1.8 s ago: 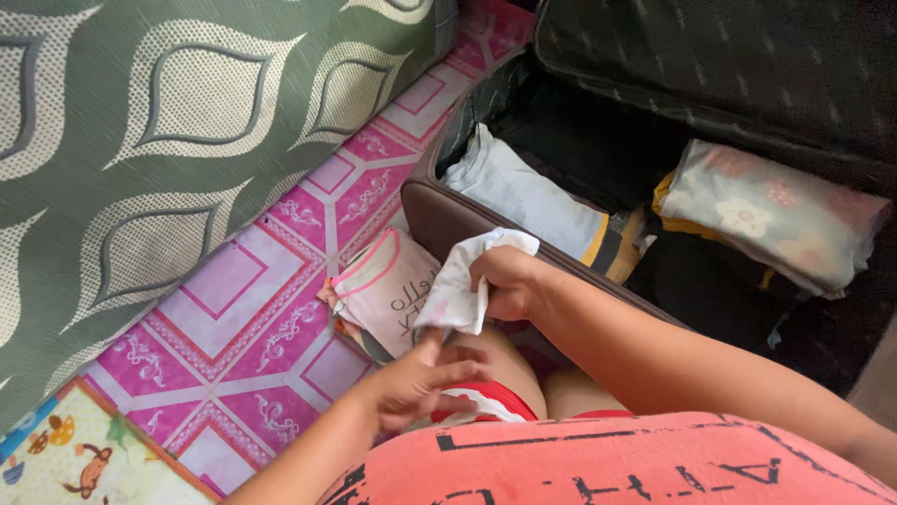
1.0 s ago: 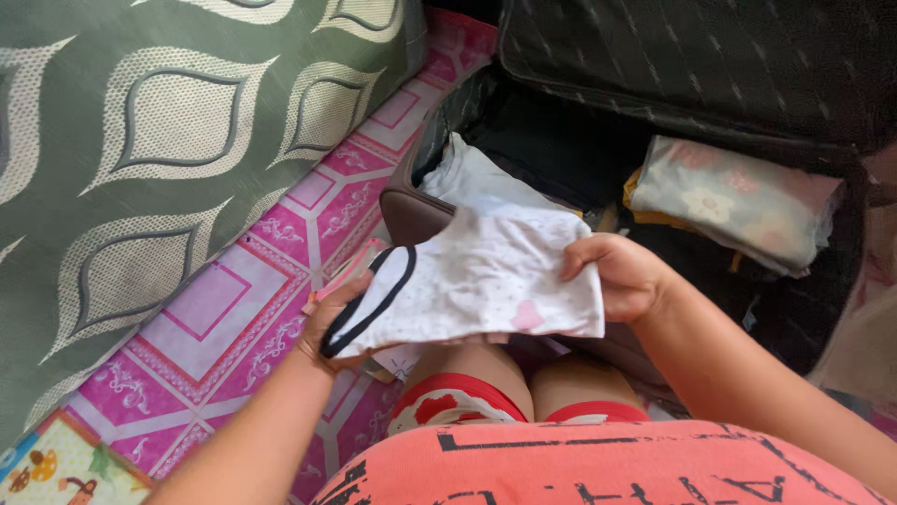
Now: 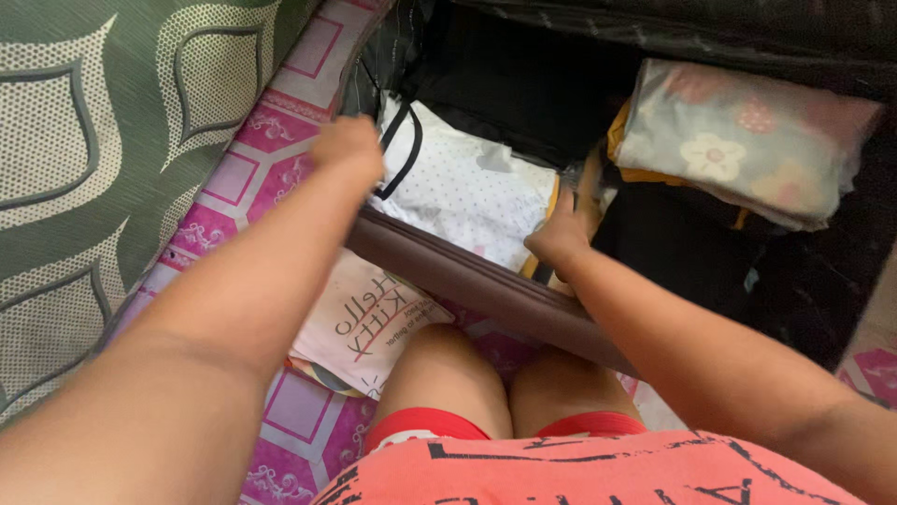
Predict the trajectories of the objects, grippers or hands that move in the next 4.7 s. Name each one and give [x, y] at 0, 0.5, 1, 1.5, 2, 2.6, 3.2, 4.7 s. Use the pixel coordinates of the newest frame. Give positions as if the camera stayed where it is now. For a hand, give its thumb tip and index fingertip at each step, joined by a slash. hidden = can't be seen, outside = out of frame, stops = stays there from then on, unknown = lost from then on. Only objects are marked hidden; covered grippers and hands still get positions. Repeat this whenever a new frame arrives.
white polka-dot top with black trim: [462, 185] [368, 183] stops
pale pink Hello Kitty top: [367, 320] [367, 320] [367, 320] [367, 320] [367, 320] [333, 323] [295, 334] [439, 235]
left hand: [368, 153]/[363, 134] [430, 249]/[417, 153] [428, 242]/[417, 151] [428, 238]/[421, 154] [259, 317]/[255, 319] [373, 367]/[379, 374] [292, 319]/[302, 318] [271, 206]/[311, 177]
right hand: [522, 244]/[557, 197] [463, 265]/[445, 188] [457, 260]/[445, 183] [454, 265]/[445, 185] [455, 266]/[447, 185] [458, 268]/[450, 187] [403, 318]/[393, 331] [600, 233]/[580, 193]

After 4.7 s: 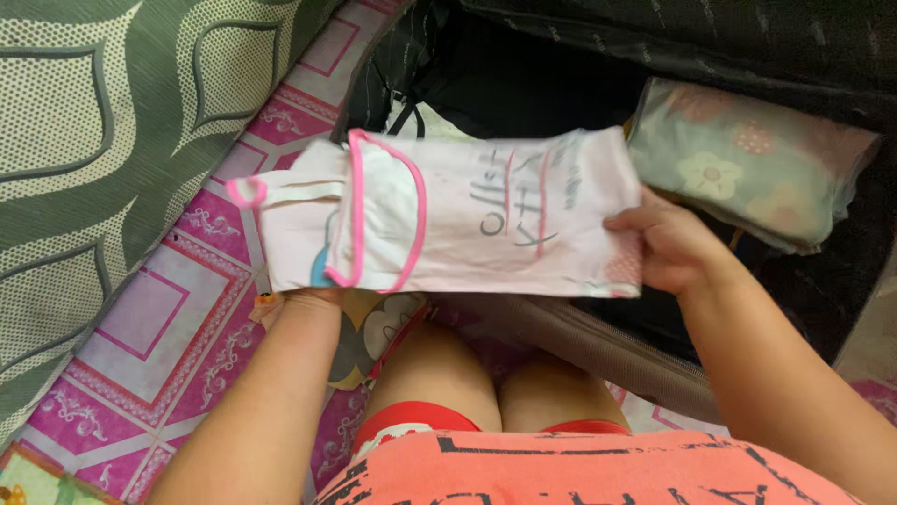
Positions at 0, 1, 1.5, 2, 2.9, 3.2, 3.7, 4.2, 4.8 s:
pale pink Hello Kitty top: [455, 213] [354, 244] [464, 215] [426, 201] [523, 200] [384, 232] [391, 221] [464, 140] [502, 80]
left hand: [291, 174]/[332, 149] [215, 268]/[265, 239] [177, 255]/[191, 225] outside/[13, 186] [323, 227]/[312, 213] [306, 227]/[346, 226] [308, 207]/[335, 204] [360, 98]/[360, 101] [429, 82]/[404, 45]
right hand: [612, 222]/[594, 182] [420, 190]/[409, 202] [728, 95]/[697, 86] [819, 36]/[783, 34] [726, 29]/[678, 30] [411, 188]/[385, 172] [483, 219]/[476, 239] [555, 145]/[529, 139] [555, 124]/[568, 95]

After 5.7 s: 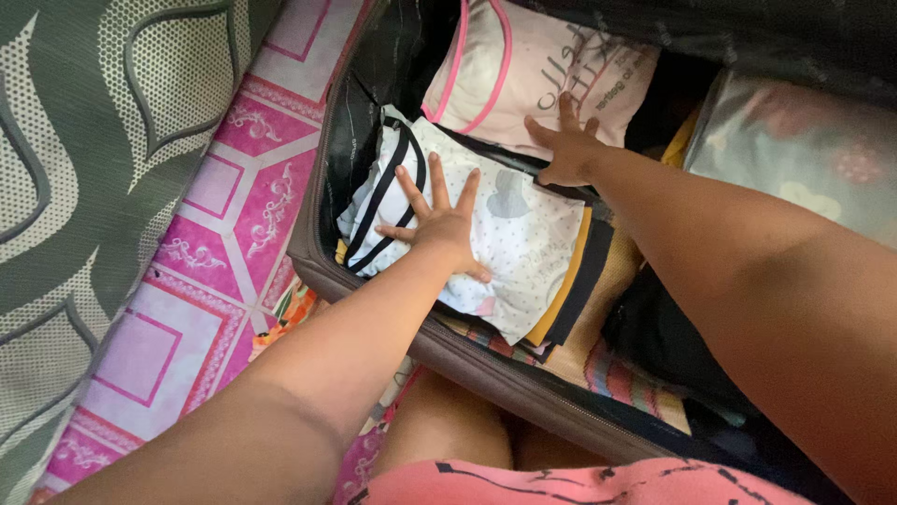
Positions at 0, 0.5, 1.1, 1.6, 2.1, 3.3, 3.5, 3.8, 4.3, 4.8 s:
peach and yellow Mickey Mouse top: [292, 311] [292, 311] [292, 311] [339, 343] [331, 385] [487, 416] [559, 369] [554, 231] [552, 98] [538, 87]
left hand: [488, 284]/[477, 171] [487, 283]/[476, 169] [242, 320]/[232, 312] [365, 380]/[368, 390] [304, 390]/[324, 396] [434, 381]/[480, 359] [455, 310]/[501, 290] [479, 201]/[482, 184] [473, 70]/[475, 68] [502, 291]/[497, 182]
right hand: [542, 183]/[527, 120] [484, 304]/[487, 270] [484, 397]/[489, 361] [476, 403]/[481, 367] [483, 410]/[490, 367] [660, 395]/[599, 339] [651, 354]/[617, 288] [627, 230]/[607, 219] [598, 120]/[620, 97] [599, 85]/[603, 70]

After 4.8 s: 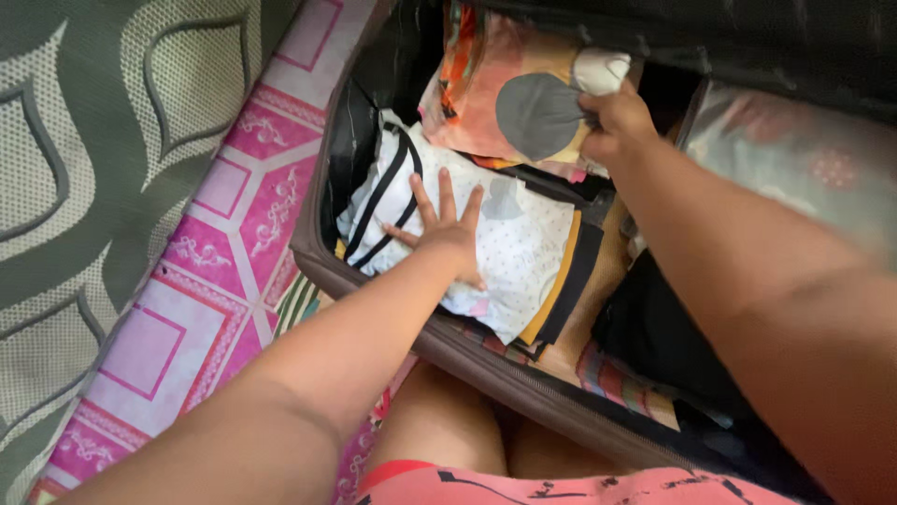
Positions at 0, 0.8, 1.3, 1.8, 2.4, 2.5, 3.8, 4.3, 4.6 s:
peach and yellow Mickey Mouse top: [521, 95] [535, 132] stops
pink top with yellow cartoon print: [371, 357] [371, 357] [371, 357] [371, 357] [371, 357] [371, 357] [361, 480] outside outside
green and white striped top: [297, 303] [297, 303] [297, 303] [297, 303] [297, 303] [297, 303] hidden hidden outside
left hand: [483, 294]/[480, 187] [478, 298]/[481, 192] [360, 215]/[360, 192] [320, 386]/[302, 387] [361, 328]/[296, 292] [362, 326]/[289, 289] outside/[269, 455] outside outside
right hand: [583, 93]/[588, 79] [540, 172]/[543, 116] [425, 390]/[429, 309] [439, 389]/[444, 344] [448, 365]/[453, 328] [452, 362]/[459, 328] outside/[349, 503] outside outside

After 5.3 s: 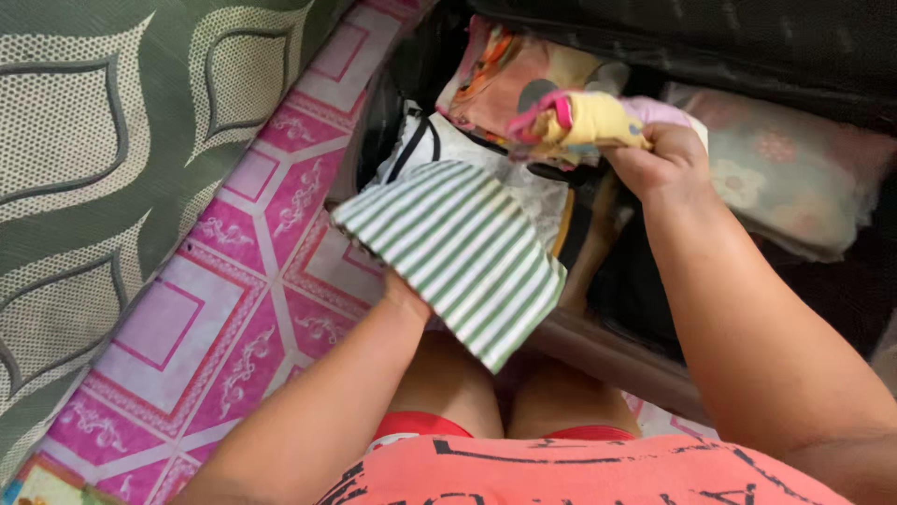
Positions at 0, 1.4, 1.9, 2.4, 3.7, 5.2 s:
pink top with yellow cartoon print: [600, 123] [506, 151] stops
green and white striped top: [455, 252] [388, 231] [561, 166] [508, 129] [449, 168] [474, 169]
left hand: [432, 212]/[475, 190] [316, 188]/[367, 157] [380, 182]/[423, 177] [377, 191]/[445, 191] [446, 233]/[436, 150] [442, 233]/[432, 159]
right hand: [631, 120]/[619, 100] [498, 231]/[480, 213] [665, 106]/[644, 100] [548, 161]/[532, 151] [446, 252]/[465, 166] [521, 206]/[517, 194]

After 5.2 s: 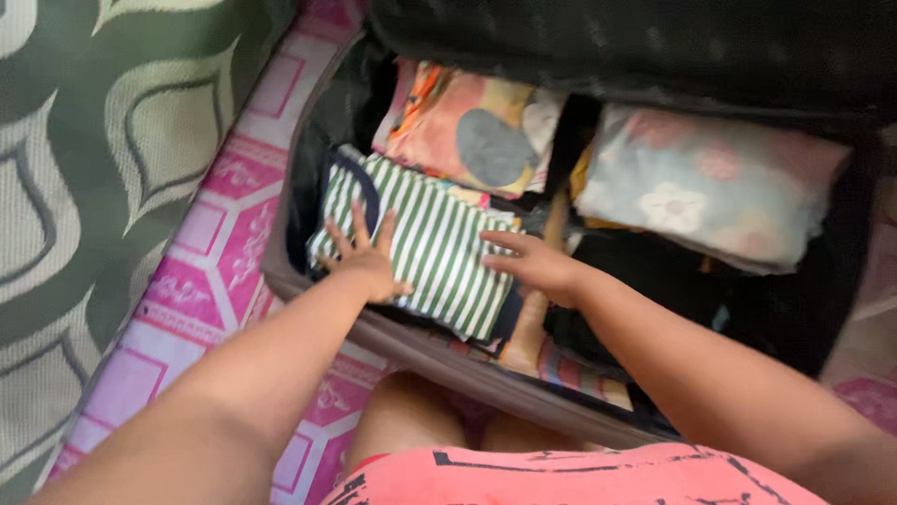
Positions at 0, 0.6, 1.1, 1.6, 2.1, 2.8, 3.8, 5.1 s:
left hand: [410, 288]/[388, 209] [517, 254]/[505, 234] [505, 272]/[498, 258] [516, 269]/[513, 262] [648, 154]/[652, 162] outside unknown
right hand: [487, 263]/[483, 240] [717, 243]/[662, 227] [718, 245]/[660, 233] [731, 252]/[669, 235] outside unknown

